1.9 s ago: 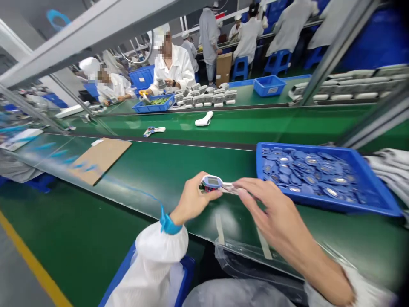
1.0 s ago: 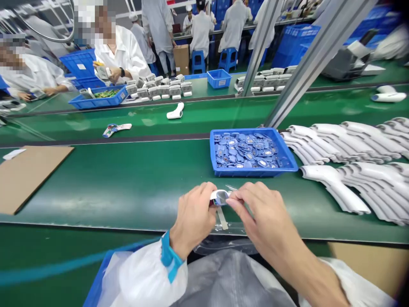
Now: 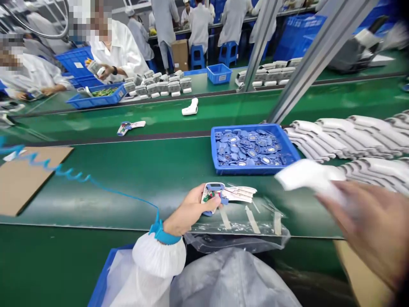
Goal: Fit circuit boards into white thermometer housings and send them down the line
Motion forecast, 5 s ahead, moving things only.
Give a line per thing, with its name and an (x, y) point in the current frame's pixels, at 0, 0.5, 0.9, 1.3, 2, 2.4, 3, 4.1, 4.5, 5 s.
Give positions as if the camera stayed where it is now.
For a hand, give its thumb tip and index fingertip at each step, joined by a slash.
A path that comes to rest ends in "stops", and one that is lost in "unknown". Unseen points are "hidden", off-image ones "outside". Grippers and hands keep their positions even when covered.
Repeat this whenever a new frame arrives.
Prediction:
thermometer half with circuit board: (224, 194) (214, 190) (206, 189) (206, 197) (204, 203) (204, 202) (196, 208) (145, 179) (106, 168) (106, 168)
thermometer half with circuit board: (130, 127) (130, 127) (130, 127) (130, 127) (130, 127) (130, 127) (130, 127) (182, 119) (191, 116) (186, 176)
white thermometer cover shell: (313, 179) (241, 215) (246, 207) stops
left hand: (224, 196)/(224, 190) (204, 178)/(208, 186) (196, 182)/(197, 181) (203, 194)/(204, 196) (204, 200)/(207, 204) (196, 199)/(204, 203) (195, 203)/(195, 209) (148, 172)/(142, 172) (146, 158)/(142, 154) (206, 184)/(204, 178)
right hand: (305, 204)/(310, 190) (257, 219)/(254, 208) (224, 181)/(220, 181) (215, 186)/(214, 195) (211, 191)/(211, 201) (208, 190)/(208, 203) (201, 192)/(205, 204) (184, 128)/(187, 132) (199, 122)/(203, 118) (211, 176)/(206, 173)

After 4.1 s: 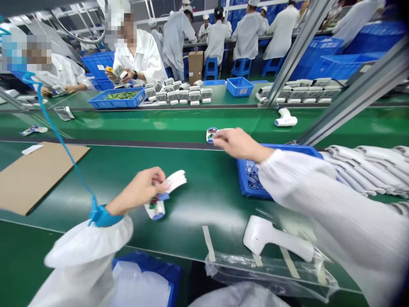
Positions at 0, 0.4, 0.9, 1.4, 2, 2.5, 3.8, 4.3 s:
thermometer half with circuit board: (164, 192) (123, 174) stops
thermometer half with circuit board: (216, 135) (216, 128) (249, 217) (257, 233) (260, 240) (262, 247) (223, 240) (211, 200)
white thermometer cover shell: (273, 236) (273, 236) (273, 236) (273, 236) (266, 260) (240, 237) (215, 229) (205, 197)
left hand: (172, 187)/(164, 185) (168, 170)/(163, 164) (245, 214)/(240, 204) (234, 217)/(230, 211) (227, 212)/(234, 218) (253, 250)/(242, 228) (217, 239)/(207, 234) (208, 204)/(206, 199)
right hand: (214, 143)/(214, 146) (223, 135)/(226, 131) (256, 208)/(246, 201) (317, 221)/(318, 229) (291, 267)/(286, 253) (250, 248)/(247, 229) (239, 186)/(241, 201) (263, 168)/(256, 170)

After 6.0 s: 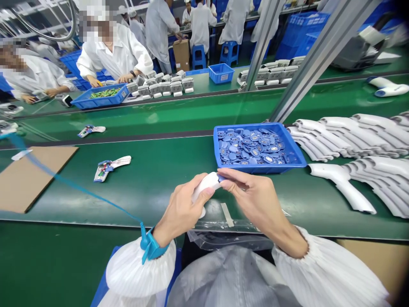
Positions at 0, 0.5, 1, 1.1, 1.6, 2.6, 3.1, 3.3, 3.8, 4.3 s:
thermometer half with circuit board: (204, 188) (207, 183) (207, 202) (209, 202) (190, 202) (194, 136) (195, 113) stops
white thermometer cover shell: (204, 189) (209, 184) (210, 205) (212, 205) (191, 205) (194, 135) (195, 111) stops
thermometer half with circuit board: (91, 130) (91, 130) (91, 130) (91, 130) (91, 130) (91, 130) (136, 117) (142, 125) (158, 151) (226, 203)
left hand: (212, 187)/(213, 178) (212, 187)/(214, 177) (202, 181)/(196, 201) (203, 181)/(196, 200) (183, 170)/(188, 189) unknown
right hand: (222, 180)/(217, 171) (219, 182)/(213, 172) (217, 212)/(219, 210) (215, 211)/(219, 213) (196, 211)/(196, 211) (271, 197)/(268, 195) unknown

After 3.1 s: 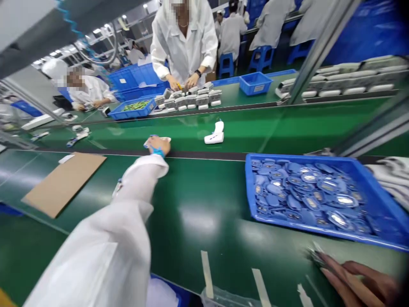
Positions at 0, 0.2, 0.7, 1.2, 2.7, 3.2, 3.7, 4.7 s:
thermometer half with circuit board: (157, 142) (161, 153) (177, 191) outside outside (257, 306) (260, 295) (207, 259)
white thermometer cover shell: outside outside outside outside hidden (279, 265) (247, 255) (214, 235)

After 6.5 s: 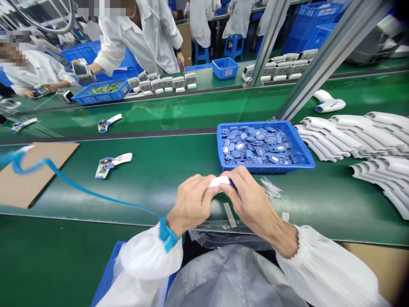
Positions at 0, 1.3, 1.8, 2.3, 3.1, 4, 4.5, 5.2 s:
thermometer half with circuit board: (217, 182) (197, 197) (154, 114) (229, 108) stops
white thermometer cover shell: (219, 182) (199, 201) (154, 112) (229, 107) stops
thermometer half with circuit board: (109, 123) (109, 123) (109, 123) (138, 89) (242, 210) (239, 196) (232, 197) (224, 200)
white thermometer cover shell: hidden hidden hidden hidden hidden outside (357, 180) (250, 206)
stack of white cover shells: (385, 182) (385, 182) (385, 182) (385, 182) (385, 182) (385, 182) (347, 187) (345, 195)
small blue end cap: (231, 182) hidden (172, 107) hidden hidden hidden hidden hidden
left hand: (218, 187)/(220, 185) (183, 163)/(189, 181) (146, 116)/(146, 128) (141, 122)/(137, 123) (245, 212)/(242, 212) (223, 195)/(211, 196) unknown
right hand: (223, 183)/(219, 181) (201, 209)/(206, 212) (228, 203)/(226, 192) (229, 177)/(217, 180) (248, 202)/(247, 210) (311, 176)/(305, 164) (354, 199)/(369, 195) (260, 208)/(258, 196)

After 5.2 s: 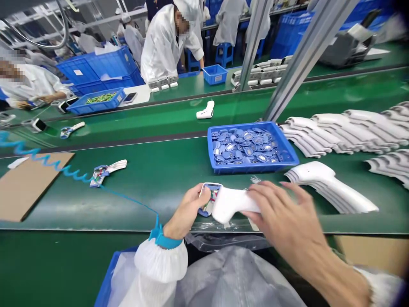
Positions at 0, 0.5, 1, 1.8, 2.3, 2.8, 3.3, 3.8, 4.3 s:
thermometer half with circuit board: (211, 199) (219, 199) (205, 205) (204, 206) (208, 208) (209, 205) (204, 206) (177, 183) (200, 202)
white thermometer cover shell: (235, 203) (216, 206) (202, 209) (201, 210) (205, 212) (207, 209) (201, 209) (176, 186) (195, 204)
left hand: (212, 186)/(219, 189) (221, 209)/(220, 196) (216, 211)/(215, 201) (218, 211)/(214, 202) (220, 210)/(212, 203) (222, 209)/(217, 202) (215, 210)/(208, 206) (175, 191)/(172, 186) (207, 184)/(210, 193)
right hand: (247, 205)/(245, 194) (223, 213)/(222, 203) (201, 181)/(211, 199) (206, 176)/(214, 197) (206, 175)/(213, 199) (209, 171)/(214, 196) (200, 175)/(212, 193) (219, 151)/(216, 151) (210, 178)/(211, 178)

